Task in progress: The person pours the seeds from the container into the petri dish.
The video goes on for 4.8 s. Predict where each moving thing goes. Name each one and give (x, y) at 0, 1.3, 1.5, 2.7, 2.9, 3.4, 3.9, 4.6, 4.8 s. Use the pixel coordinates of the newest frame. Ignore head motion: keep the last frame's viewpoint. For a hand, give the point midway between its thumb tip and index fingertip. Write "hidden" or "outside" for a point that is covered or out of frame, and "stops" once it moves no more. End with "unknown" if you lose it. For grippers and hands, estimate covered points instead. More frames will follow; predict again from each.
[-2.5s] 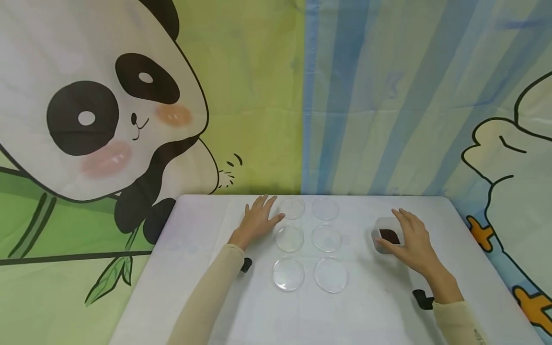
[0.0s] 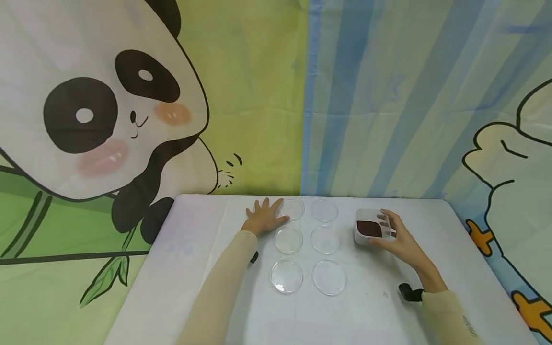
clear plastic seed container: (373, 227) (316, 198) (315, 197) (310, 197) stops
right hand: (376, 225) (318, 197) (316, 197) (307, 197) stops

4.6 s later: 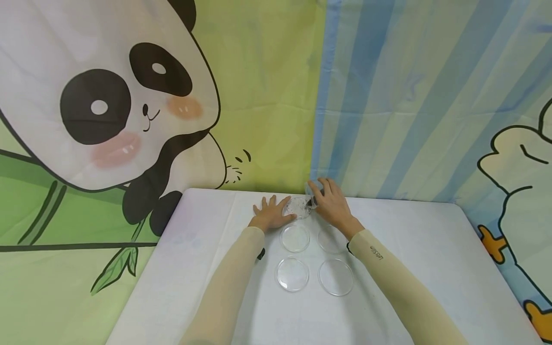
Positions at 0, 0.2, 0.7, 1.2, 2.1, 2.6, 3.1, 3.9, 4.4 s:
right hand: (311, 195) (311, 195) (311, 195) (310, 195) (308, 193) (309, 191) (309, 192) (314, 189) (324, 193)

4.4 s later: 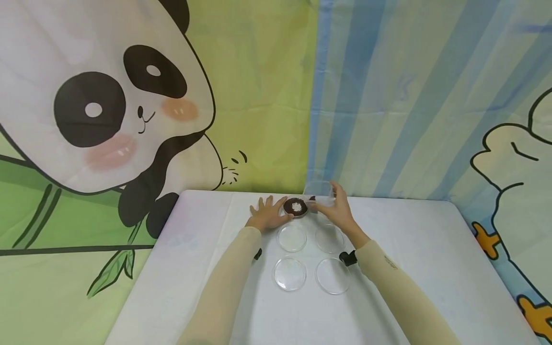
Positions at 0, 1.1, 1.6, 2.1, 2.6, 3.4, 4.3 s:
clear plastic seed container: (320, 196) (369, 215) (384, 225) (390, 230) stops
right hand: (320, 192) (375, 214) (391, 223) (397, 227) (400, 227) (386, 202) (338, 195)

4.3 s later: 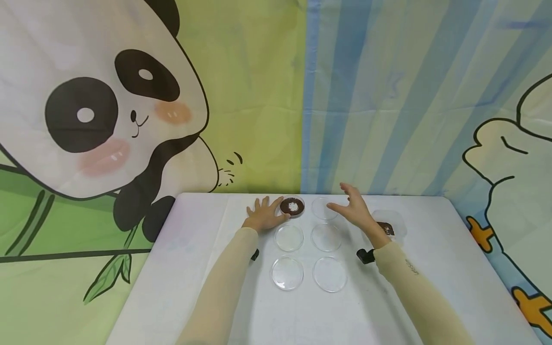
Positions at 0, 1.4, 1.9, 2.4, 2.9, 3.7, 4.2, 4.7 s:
clear petri dish lid: (324, 208) (324, 206) (321, 207) (318, 208) (314, 205) (301, 202) (294, 202) (291, 203)
right hand: (333, 194) (326, 210) (323, 208) (319, 207) (315, 204) (302, 199) (294, 197) (289, 196)

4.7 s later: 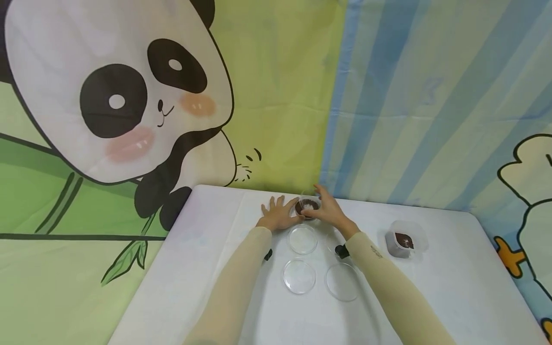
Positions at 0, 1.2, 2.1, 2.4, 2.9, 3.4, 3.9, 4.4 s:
right hand: (307, 198) (301, 201) (302, 203) (310, 200) (329, 207) (343, 225) (360, 239) (378, 243)

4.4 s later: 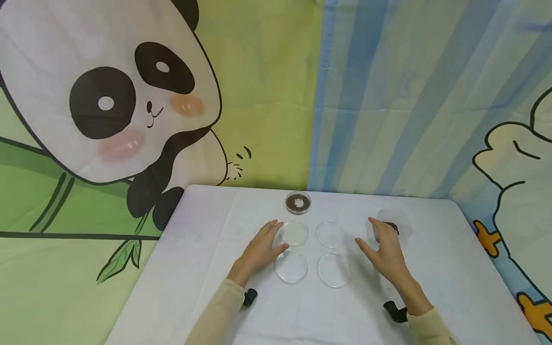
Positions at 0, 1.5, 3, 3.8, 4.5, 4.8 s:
clear plastic seed container: (394, 226) (391, 226) (386, 225) (372, 222) (351, 224) (342, 224)
right hand: (363, 231) (396, 230) (390, 225) (375, 223) (352, 226) (343, 226)

